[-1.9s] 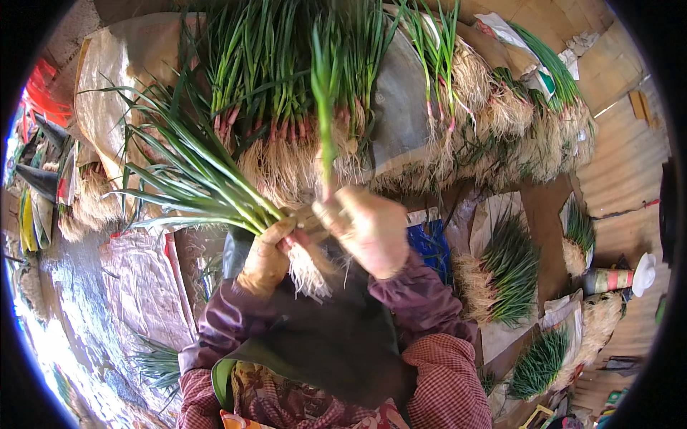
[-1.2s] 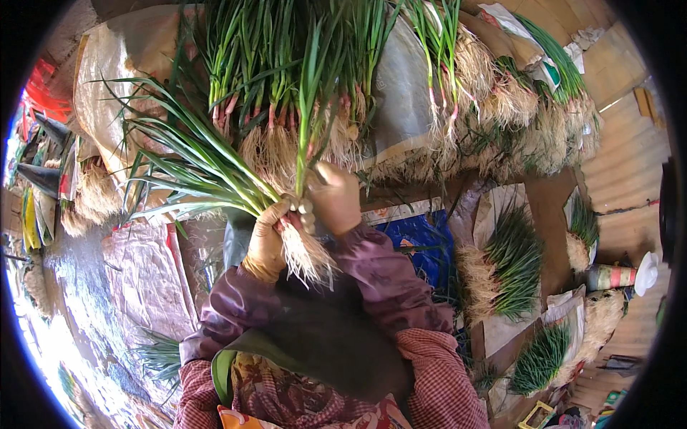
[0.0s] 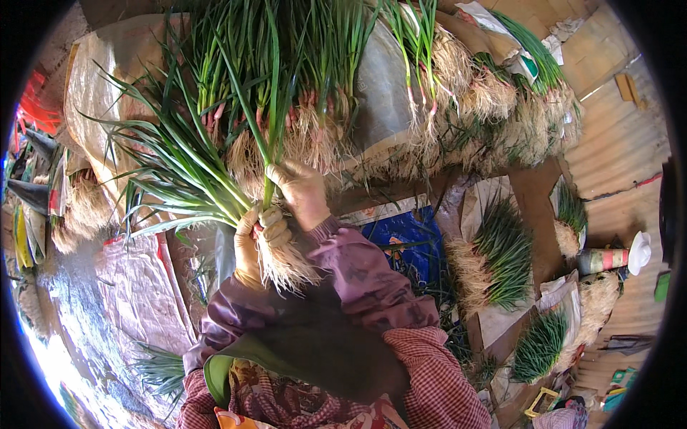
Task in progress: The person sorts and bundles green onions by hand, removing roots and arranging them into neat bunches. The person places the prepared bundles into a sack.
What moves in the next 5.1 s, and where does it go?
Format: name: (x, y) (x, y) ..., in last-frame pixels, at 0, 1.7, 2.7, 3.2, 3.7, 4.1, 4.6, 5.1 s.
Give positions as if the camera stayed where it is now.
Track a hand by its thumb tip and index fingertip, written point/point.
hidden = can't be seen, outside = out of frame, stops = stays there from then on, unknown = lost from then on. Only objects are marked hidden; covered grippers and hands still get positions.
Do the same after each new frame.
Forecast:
bunch of green onions: (217, 188) (213, 189) (215, 181) (231, 191) (208, 202) (216, 205) (197, 210) (219, 211)
green onion: (273, 139) (239, 153) hidden hidden hidden hidden hidden hidden
green onion: hidden (283, 140) (266, 124) hidden hidden hidden hidden hidden
green onion: hidden hidden hidden (291, 150) (276, 154) (289, 154) (246, 155) (291, 157)
left hand: (251, 206)/(256, 219) (256, 223)/(264, 226) (256, 222)/(267, 221) (286, 215)/(297, 214) (246, 237)/(259, 243) (262, 241)/(275, 245) (222, 257)/(238, 260) (263, 251)/(274, 252)
right hand: (268, 170)/(267, 165) (341, 188)/(344, 196) (315, 93)/(332, 95) (303, 173)/(310, 171) (359, 240)/(359, 234) (297, 171)/(303, 162) (379, 259)/(382, 251) (293, 191)/(276, 197)

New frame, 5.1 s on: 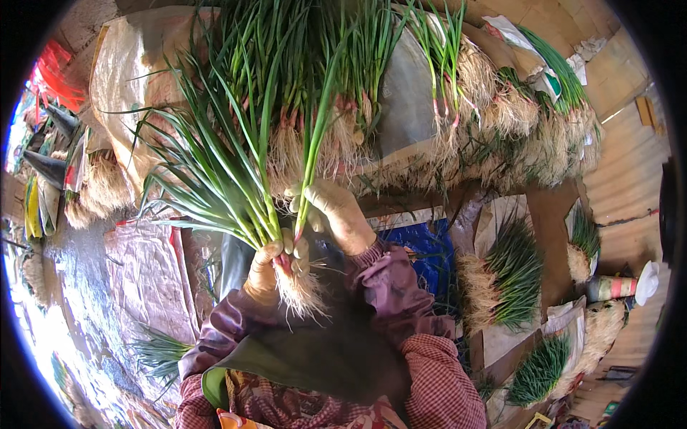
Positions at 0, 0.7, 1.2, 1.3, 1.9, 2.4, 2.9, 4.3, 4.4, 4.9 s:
bunch of green onions: (236, 202) (231, 200) (242, 201) (234, 200) (222, 181) (230, 186) (220, 191) (248, 188) (244, 187) (233, 181)
green onion: hidden hidden hidden hidden (464, 61) (375, 83) hidden hidden hidden hidden
green onion: hidden hidden hidden hidden hidden hidden hidden (325, 151) (321, 154) (292, 141)
left hand: (276, 244)/(286, 248) (264, 244)/(277, 248) (286, 242)/(297, 248) (268, 251)/(284, 257) (275, 230)/(285, 220) (275, 231)/(286, 225) (259, 237)/(275, 229) (302, 221)/(317, 218) (300, 219)/(311, 219) (266, 226)/(282, 224)
right hand: (311, 189)/(294, 193) (358, 204)/(359, 222) (382, 214)/(378, 215) (387, 252)/(390, 247) (464, 49)/(456, 48) (377, 91)/(378, 95) (379, 165)/(378, 157) (323, 180)/(317, 178) (319, 195)/(320, 189) (343, 237)/(340, 228)

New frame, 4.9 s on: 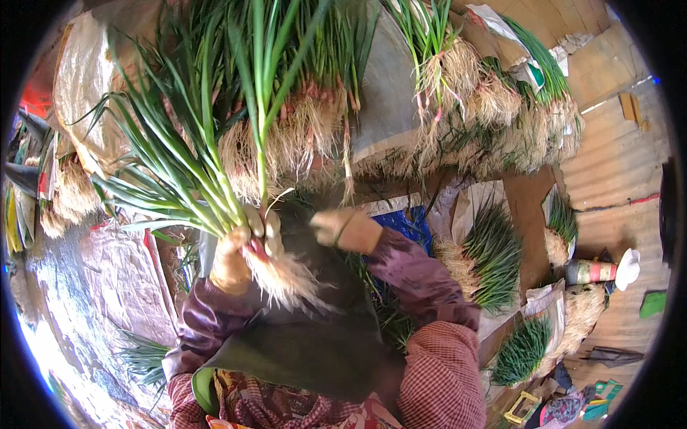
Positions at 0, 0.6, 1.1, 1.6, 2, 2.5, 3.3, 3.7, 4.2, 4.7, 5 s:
bunch of green onions: (199, 188) (209, 194) (206, 202) (210, 206) (202, 184) (226, 182) (220, 204) (221, 205) (217, 193) (227, 197) (216, 198)
green onion: (261, 139) (263, 150) (262, 158) (267, 173) hidden hidden hidden hidden hidden hidden hidden
green onion: hidden hidden hidden hidden hidden (310, 124) (310, 142) (319, 147) hidden hidden hidden
green onion: hidden hidden hidden hidden hidden hidden hidden hidden hidden (336, 125) (345, 180)
left hand: (238, 235)/(255, 230) (250, 232)/(265, 229) (246, 237)/(265, 236) (254, 244)/(270, 227) (251, 232)/(266, 219) (280, 212)/(293, 206) (266, 234)/(279, 226) (263, 236)/(277, 229) (258, 236)/(280, 218) (279, 230)/(291, 223) (261, 243)/(276, 237)
right hand: (318, 234)/(315, 225) (340, 201)/(331, 184) (514, 219)/(530, 177) (264, 211)/(266, 213) (354, 97)/(360, 95) (306, 169)/(309, 177) (307, 160)/(304, 167) (316, 167)/(312, 169) (343, 135)/(354, 137) (322, 176)/(310, 180) (353, 244)/(349, 244)

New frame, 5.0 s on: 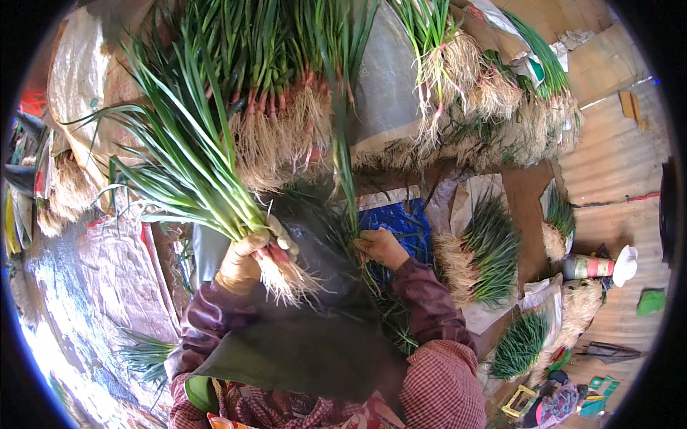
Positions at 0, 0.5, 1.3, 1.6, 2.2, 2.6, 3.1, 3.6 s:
bunch of green onions: (215, 191) (227, 201) (216, 208) (221, 205) (207, 193) (206, 204) (209, 197) (233, 206)
green onion: (346, 172) (299, 160) (293, 165) (294, 153) (292, 145) hidden hidden hidden
left hand: (261, 236)/(276, 230) (285, 231)/(283, 230) (262, 245)/(276, 244) (263, 249)/(276, 247) (250, 257)/(262, 254) (265, 261)/(274, 257) (262, 243)/(277, 232) (287, 240)/(297, 236)
right hand: (353, 237)/(349, 236) (294, 215)/(304, 215) (293, 204)/(292, 198) (307, 199)/(302, 204) (354, 241)/(362, 240) (313, 145)/(299, 141) (356, 116)/(371, 119) (306, 208)/(303, 205)

